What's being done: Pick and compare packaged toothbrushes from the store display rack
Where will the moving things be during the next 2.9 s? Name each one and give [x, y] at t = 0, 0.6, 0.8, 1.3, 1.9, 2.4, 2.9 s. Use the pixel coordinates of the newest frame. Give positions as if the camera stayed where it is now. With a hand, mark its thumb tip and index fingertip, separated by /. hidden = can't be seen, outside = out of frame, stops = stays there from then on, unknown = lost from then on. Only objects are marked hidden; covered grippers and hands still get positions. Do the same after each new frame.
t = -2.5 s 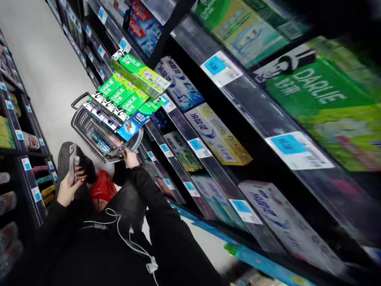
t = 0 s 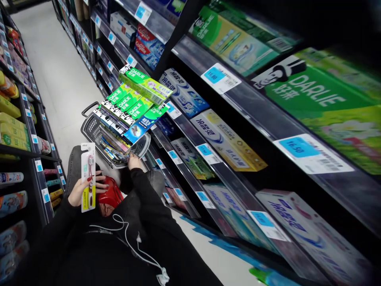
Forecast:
pink toothbrush pack: [88, 177] [86, 174] [90, 173] [125, 198] [167, 224] [124, 215] [122, 162]
left hand: [92, 178]/[100, 171] [88, 172]/[96, 168] [90, 170]/[101, 167] [115, 190]/[143, 208] [155, 252]/[140, 210] [113, 206]/[144, 208] [91, 177]/[78, 167]
right hand: [128, 159]/[130, 156] [123, 161]/[125, 161] [126, 158]/[127, 157] [149, 200]/[141, 189] [190, 254]/[177, 233] [138, 245]/[135, 240] [131, 172]/[130, 170]

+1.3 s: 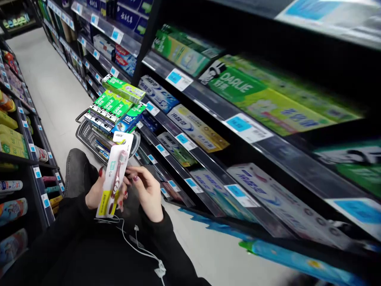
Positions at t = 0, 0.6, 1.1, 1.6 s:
pink toothbrush pack: [114, 176] [146, 188] [115, 190] [116, 160]
left hand: [105, 169]/[130, 184] [139, 210]/[128, 186] [105, 183]/[131, 184] [88, 175]/[76, 167]
right hand: [133, 175]/[128, 169] [161, 203]/[154, 193] [129, 215]/[127, 215] [124, 167]/[124, 166]

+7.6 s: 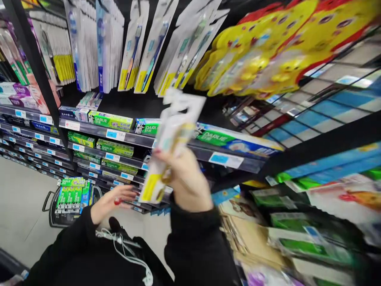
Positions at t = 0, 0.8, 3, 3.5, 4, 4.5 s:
bunch of white and yellow toothbrush packs: [237, 98] [116, 194] [104, 203] [106, 213] [105, 218] [113, 222]
left hand: [123, 203]/[133, 190] [123, 221]/[125, 216] [111, 228]/[113, 221] [101, 249]/[106, 244] [89, 242]/[102, 243] [102, 232]/[106, 232]

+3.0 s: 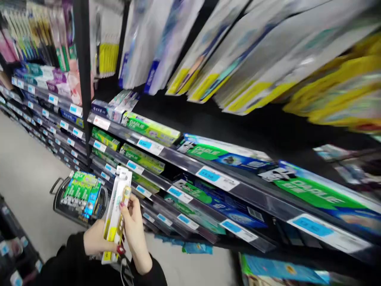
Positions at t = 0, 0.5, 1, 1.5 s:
bunch of white and yellow toothbrush packs: [117, 214] [114, 223] [112, 227] [119, 232]
left hand: [120, 247]/[122, 237] [101, 260]/[107, 256] [91, 246]/[103, 252] [104, 237]/[108, 238]
right hand: [121, 199]/[123, 194] [130, 220]/[131, 195] [128, 227]/[128, 202] [134, 221]/[131, 214]

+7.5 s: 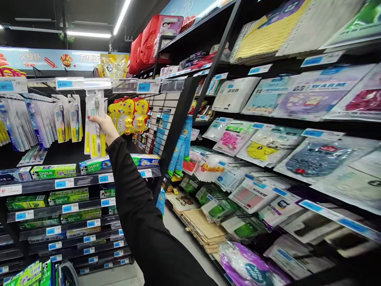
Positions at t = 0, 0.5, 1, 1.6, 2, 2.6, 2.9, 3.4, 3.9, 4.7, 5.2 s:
bunch of white and yellow toothbrush packs: [95, 124] [96, 120] [63, 218] outside outside outside outside [25, 285] [21, 283] outside outside
dark toothbrush pack: hidden hidden [69, 221] [54, 285] [54, 282] [96, 248] [96, 245] [94, 243] [92, 239] [83, 265] hidden
pink toothbrush pack: hidden hidden hidden hidden hidden outside outside [33, 282] [29, 280] outside outside
right hand: [89, 117]/[91, 114] [89, 117]/[92, 114] [54, 219]/[60, 198] [40, 274]/[46, 261] [44, 270]/[53, 257] [84, 226]/[85, 233] [86, 224]/[86, 237] [80, 220]/[83, 232] [78, 217]/[80, 225] [80, 266]/[82, 264] unknown

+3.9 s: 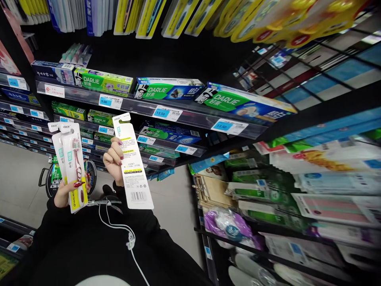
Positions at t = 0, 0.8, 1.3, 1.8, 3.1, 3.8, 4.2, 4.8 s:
bunch of white and yellow toothbrush packs: [69, 165] [50, 181] [47, 205] [48, 203] [69, 189] [61, 191] [61, 190] [74, 193]
dark toothbrush pack: [133, 162] [109, 168] hidden hidden hidden hidden hidden hidden
pink toothbrush pack: [74, 166] [56, 180] [52, 203] [52, 203] [99, 166] [115, 173] [97, 166] [99, 166]
left hand: [80, 183]/[85, 169] [62, 190]/[66, 183] [60, 206]/[60, 202] [61, 204]/[60, 201] [74, 209]/[85, 188] [70, 209]/[79, 183] [70, 208]/[78, 182] [75, 230]/[89, 193]
right hand: [121, 139]/[122, 146] [107, 168]/[108, 167] unknown

